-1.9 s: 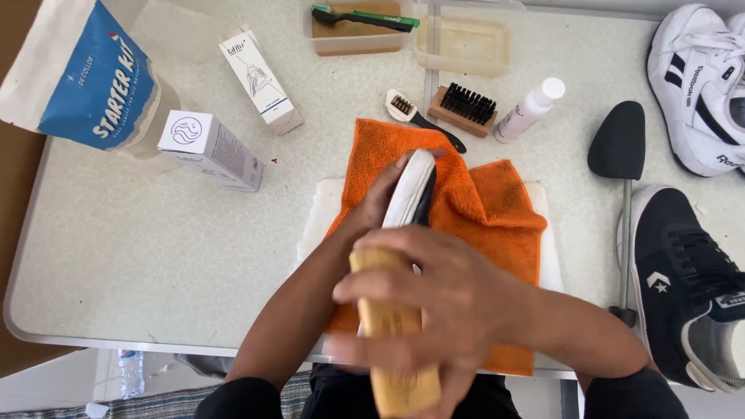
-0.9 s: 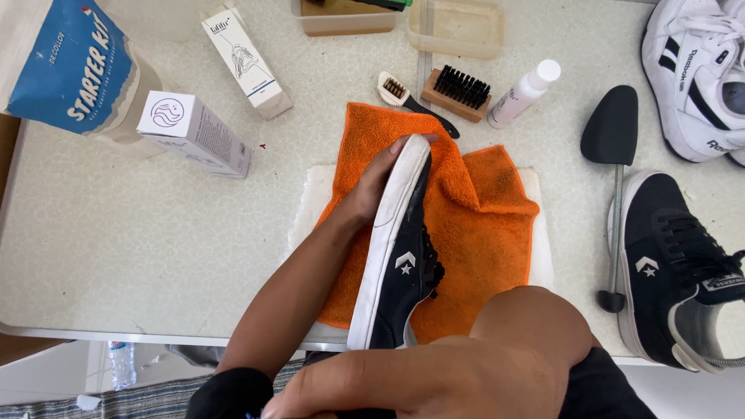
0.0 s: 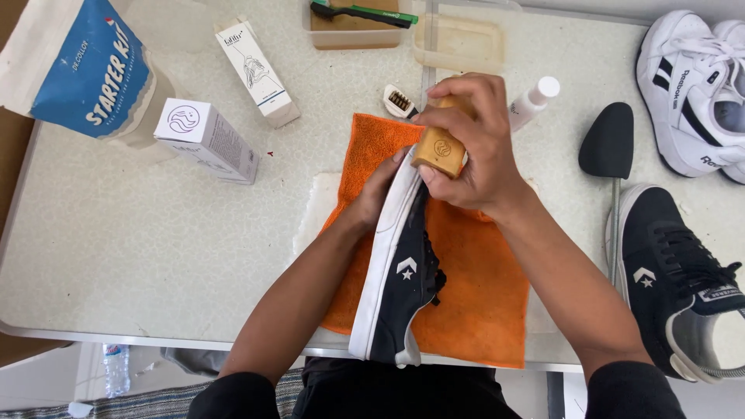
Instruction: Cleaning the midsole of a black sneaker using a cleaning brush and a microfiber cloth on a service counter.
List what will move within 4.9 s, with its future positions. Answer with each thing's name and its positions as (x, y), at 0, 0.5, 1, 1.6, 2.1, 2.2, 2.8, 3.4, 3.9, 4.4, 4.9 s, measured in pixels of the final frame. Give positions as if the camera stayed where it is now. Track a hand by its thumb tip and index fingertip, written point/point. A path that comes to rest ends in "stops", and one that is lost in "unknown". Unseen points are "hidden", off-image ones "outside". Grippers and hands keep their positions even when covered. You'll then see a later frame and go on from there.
black Converse sneaker: (396, 258) (392, 260) (391, 266) (392, 258) (394, 257) (393, 255) (390, 252) (371, 246) (339, 237) (317, 228) (323, 226)
wooden brush with blue bristles: (445, 140) (416, 171) (402, 196) (422, 137) (456, 115) (456, 128) (521, 149) (530, 148) (540, 147) stops
orange microfiber cloth: (452, 250) (452, 250) (452, 250) (452, 250) (452, 250) (452, 250) (452, 250) (452, 250) (452, 250) (452, 250) (426, 252)
left hand: (403, 152)/(428, 163) (393, 150)/(414, 178) (398, 154)/(421, 172) (399, 152)/(425, 169) (397, 155)/(436, 136) (395, 153)/(434, 149) (377, 154)/(431, 141) (347, 136)/(413, 154) (343, 127)/(371, 136) (336, 141)/(349, 140) (287, 112)/(350, 140)
right hand: (422, 163)/(414, 120) (395, 199)/(397, 146) (391, 238)/(376, 181) (415, 152)/(411, 110) (451, 115)/(450, 87) (476, 121)/(446, 106) (559, 152)/(527, 130) (574, 159)/(553, 143) (559, 162)/(587, 147) (398, 143)/(407, 117) (402, 148)/(398, 132)

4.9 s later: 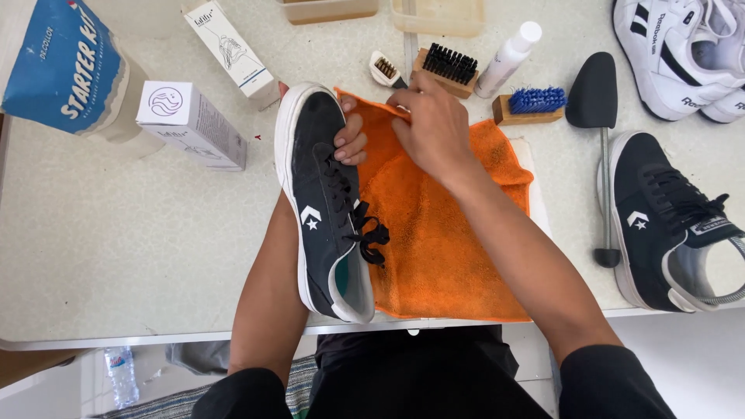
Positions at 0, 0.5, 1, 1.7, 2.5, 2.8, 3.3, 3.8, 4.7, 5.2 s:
black Converse sneaker: (326, 204) (351, 204) (385, 234) (380, 221) (369, 225) (369, 215) (324, 198) (414, 217) (580, 145) (643, 118)
orange microfiber cloth: (436, 212) (467, 215) (461, 211) (510, 188) (448, 195) (443, 193) (453, 170) (453, 170) (443, 193) (433, 191)
left hand: (276, 91)/(345, 112) (319, 92)/(369, 118) (372, 118)/(386, 123) (382, 113)/(402, 138) (375, 106)/(397, 138) (363, 102)/(390, 122) (318, 115)/(328, 112) (337, 151)/(355, 152) (388, 201)/(381, 179) (383, 207)/(387, 189)
right hand: (396, 119)/(391, 103) (517, 135)/(524, 132) (397, 144)/(380, 132) (487, 172)/(472, 158) (380, 129)/(375, 130) (383, 139)/(372, 136) (411, 233)/(414, 225) (463, 316)/(404, 211) (549, 219)/(577, 169) (468, 167)/(478, 130)

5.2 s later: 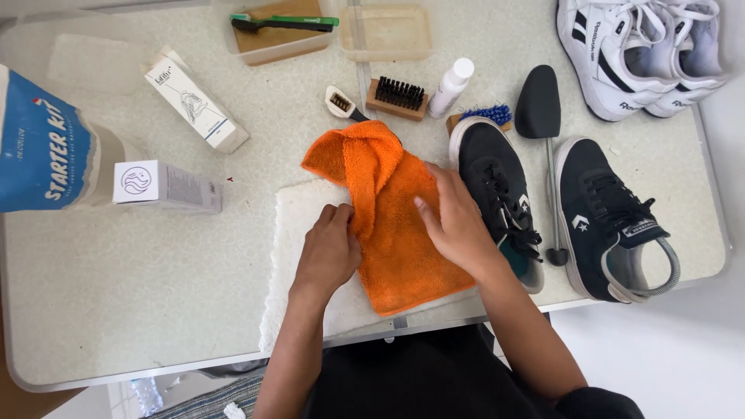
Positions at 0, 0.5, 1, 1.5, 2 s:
orange microfiber cloth: (393, 216) (392, 218) (387, 223) (381, 222) (376, 212)
left hand: (349, 237)/(352, 219) (349, 241)/(347, 238) (276, 273)/(264, 259) (329, 154)/(297, 147) (290, 129)/(287, 128)
right hand: (417, 199)/(425, 163) (427, 189)/(436, 185) (449, 199)/(454, 195) (402, 148)/(405, 144) (414, 137)/(423, 138)

